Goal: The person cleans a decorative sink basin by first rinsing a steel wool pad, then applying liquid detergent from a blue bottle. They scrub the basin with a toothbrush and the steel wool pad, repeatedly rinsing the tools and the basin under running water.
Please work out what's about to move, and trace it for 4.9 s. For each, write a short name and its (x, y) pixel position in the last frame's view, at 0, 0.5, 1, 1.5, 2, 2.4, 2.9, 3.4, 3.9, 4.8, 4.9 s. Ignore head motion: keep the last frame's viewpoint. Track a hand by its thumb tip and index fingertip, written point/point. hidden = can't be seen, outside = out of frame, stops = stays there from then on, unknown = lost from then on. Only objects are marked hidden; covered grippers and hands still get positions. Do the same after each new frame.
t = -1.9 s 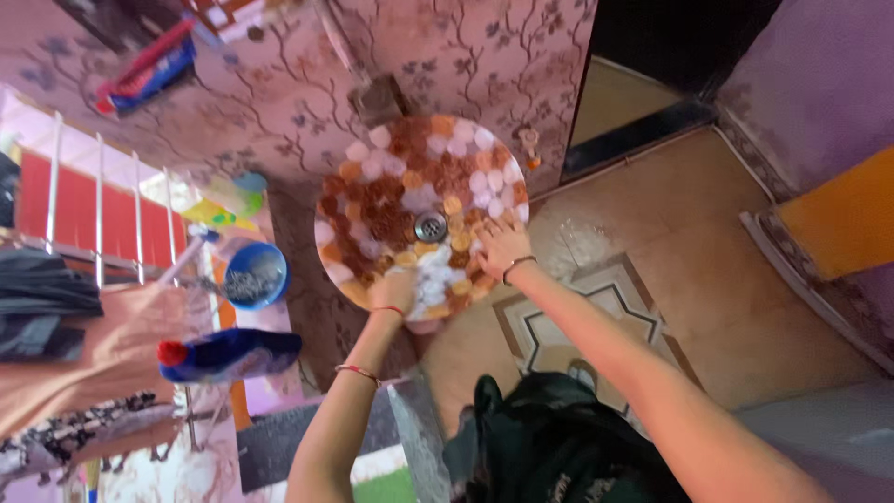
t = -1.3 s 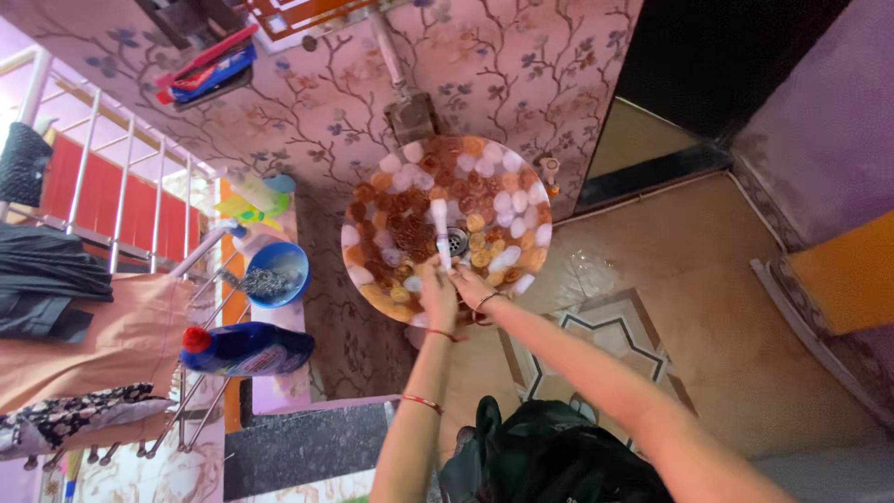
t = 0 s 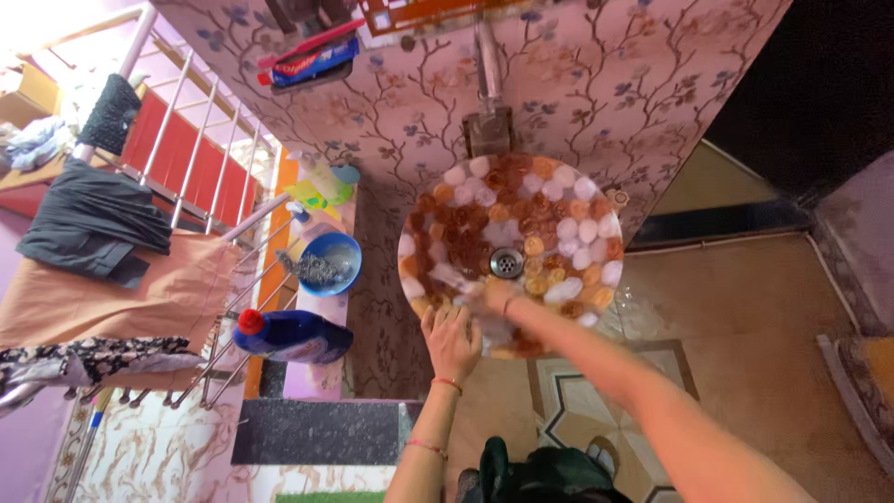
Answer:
pink and white toothbrush: (457, 281) (534, 225) (508, 264) (560, 203) (555, 281) (622, 225) (598, 295) (619, 219) (568, 219) (534, 227) (542, 182)
right hand: (494, 289)/(503, 283) (529, 269)/(537, 267) (528, 264)/(538, 261) (573, 257)/(574, 252) (588, 272)/(597, 266) (636, 243)/(643, 241) (629, 271)/(644, 264) (629, 244)/(646, 242) (587, 227)/(584, 207) (556, 226)/(563, 214) (555, 231)/(562, 219)

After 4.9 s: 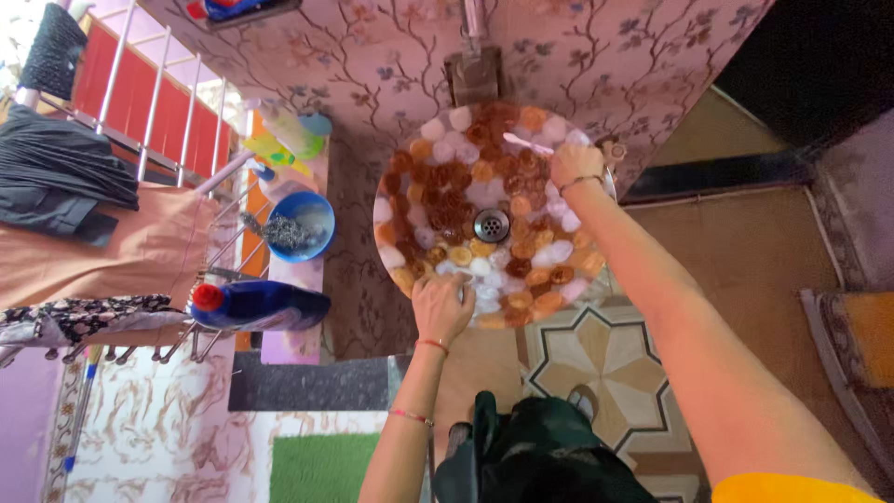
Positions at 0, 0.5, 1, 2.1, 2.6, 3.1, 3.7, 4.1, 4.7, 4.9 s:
pink and white toothbrush: (534, 145) (467, 205) (486, 149) (449, 145) (493, 159) (494, 211) (471, 239) (468, 244) (498, 249) (485, 249)
left hand: (467, 293)/(465, 286) (468, 294)/(467, 286) (467, 291)/(468, 282) (461, 288)/(460, 282) (466, 290)/(462, 281) (467, 287)/(466, 279) (479, 250)/(475, 250) (458, 261)/(460, 257) (480, 266)/(477, 265) (480, 260)/(472, 261)
right hand: (545, 199)/(553, 186) (491, 206)/(506, 210) (484, 187)/(492, 196) (458, 173)/(462, 180) (485, 174)/(500, 182) (523, 223)/(527, 221) (487, 286)/(483, 265) (533, 273)/(542, 265) (540, 266)/(547, 253) (540, 265)/(546, 255)

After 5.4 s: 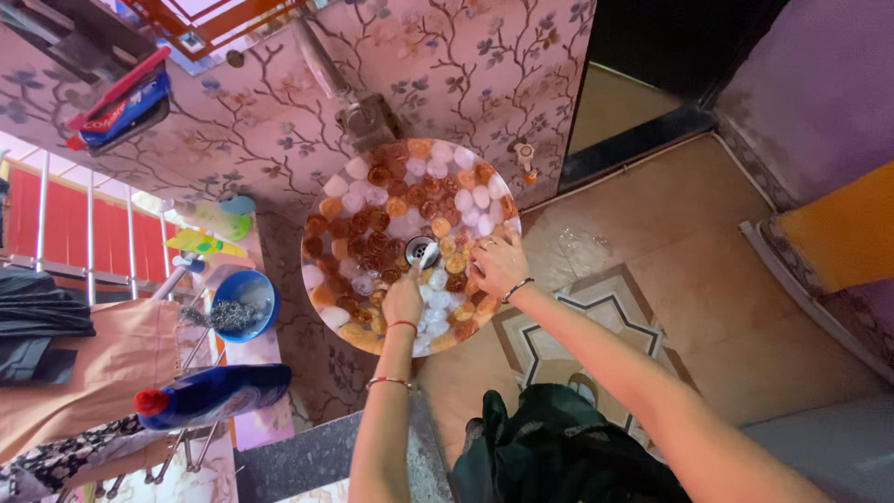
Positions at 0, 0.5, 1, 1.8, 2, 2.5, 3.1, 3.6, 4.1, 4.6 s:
pink and white toothbrush: (422, 261) (417, 260) (411, 256) (418, 287) (402, 291) (419, 288) (473, 301) (417, 339) (473, 332) (377, 344)
left hand: (413, 286)/(419, 262) (413, 272)/(410, 257) (415, 279)/(415, 262) (406, 294)/(404, 297) (409, 301)/(410, 310) (417, 298)/(415, 291) (445, 317)/(442, 320) (441, 350)/(426, 351) (439, 357)/(439, 339) (393, 374)/(392, 356)

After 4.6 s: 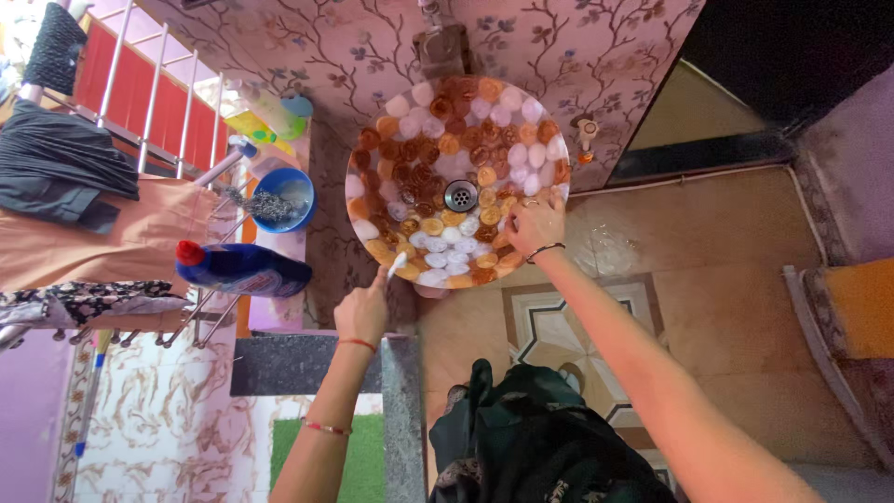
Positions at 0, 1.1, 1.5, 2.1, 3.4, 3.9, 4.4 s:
pink and white toothbrush: (393, 270) (396, 266) (360, 229) (339, 212) (441, 239) (421, 218) (482, 242)
left hand: (401, 301)/(404, 285) (373, 265)/(364, 276) (370, 245)/(364, 252) (331, 232)/(332, 234) (417, 241)/(413, 246) (425, 246)/(423, 251) (460, 256)/(463, 252)

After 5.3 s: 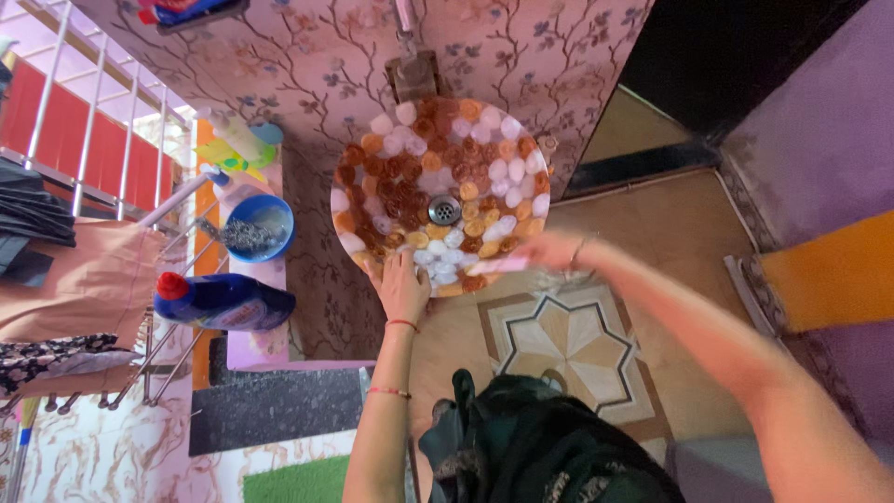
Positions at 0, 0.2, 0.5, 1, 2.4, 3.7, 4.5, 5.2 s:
pink and white toothbrush: (503, 264) (534, 230) (549, 202) (556, 184) (498, 203) (460, 207) (451, 209) (407, 229)
left hand: (419, 273)/(411, 253) (425, 273)/(422, 257) (432, 269)/(426, 254) (427, 266)/(425, 253) (429, 265)/(429, 254) (429, 266)/(428, 261) (431, 268)/(430, 261) (429, 267)/(418, 240)
right hand: (537, 252)/(529, 247) (554, 230)/(546, 225) (570, 210)/(557, 202) (586, 186)/(582, 187) (522, 192)/(522, 185) (478, 231)/(475, 224) (468, 227)/(470, 227) (430, 242)/(435, 238)

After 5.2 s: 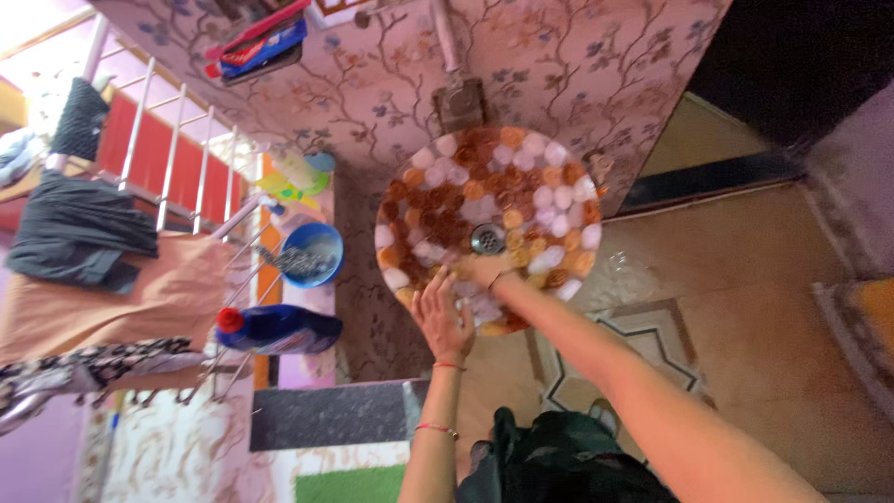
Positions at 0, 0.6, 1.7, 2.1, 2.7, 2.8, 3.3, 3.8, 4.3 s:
pink and white toothbrush: (444, 257) (433, 234) (455, 209) (483, 129) (487, 96) (491, 108) (363, 248) (316, 253) (322, 251)
left hand: (466, 306)/(455, 278) (465, 301)/(457, 277) (460, 298)/(456, 281) (460, 301)/(460, 285) (462, 301)/(459, 286) (463, 301)/(461, 285) (468, 304)/(455, 290) (453, 313)/(461, 297) (471, 310)/(468, 293)
right hand: (467, 272)/(473, 266) (468, 257)/(460, 242) (491, 208)/(477, 193) (522, 131)/(505, 116) (519, 104)/(497, 89) (524, 117)/(504, 96) (390, 259)/(377, 247) (320, 246)/(327, 238) (325, 251)/(336, 252)

